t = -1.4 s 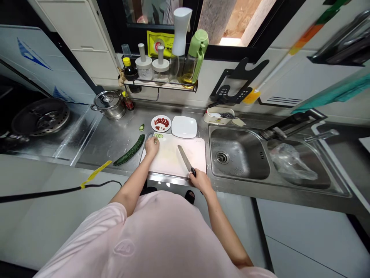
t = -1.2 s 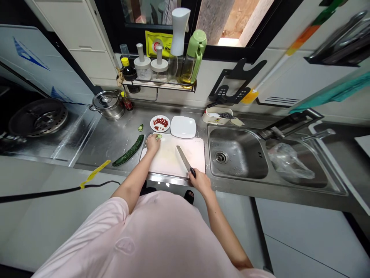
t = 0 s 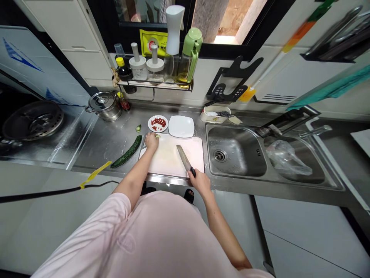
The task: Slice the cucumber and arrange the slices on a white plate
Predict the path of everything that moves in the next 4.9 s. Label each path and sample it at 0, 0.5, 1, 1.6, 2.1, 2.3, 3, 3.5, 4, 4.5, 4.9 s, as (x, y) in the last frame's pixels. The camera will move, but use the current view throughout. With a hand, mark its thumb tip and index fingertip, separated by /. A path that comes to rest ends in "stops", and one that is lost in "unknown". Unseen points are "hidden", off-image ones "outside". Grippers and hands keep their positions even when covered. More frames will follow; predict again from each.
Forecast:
kitchen knife with black handle: (186, 160) (185, 160) (185, 160) (180, 162) (178, 163) (178, 163) (176, 162) (175, 160) stops
round cucumber slice: (158, 137) (163, 138) (167, 149) stops
left hand: (157, 138)/(156, 136) (160, 138)/(161, 136) (164, 148)/(167, 146) stops
right hand: (189, 172)/(193, 174) (189, 172)/(193, 174) (189, 171)/(192, 174) (185, 173)/(189, 175) (183, 174)/(187, 176) (183, 175)/(187, 176) (182, 175)/(185, 176) (181, 172)/(183, 173) stops

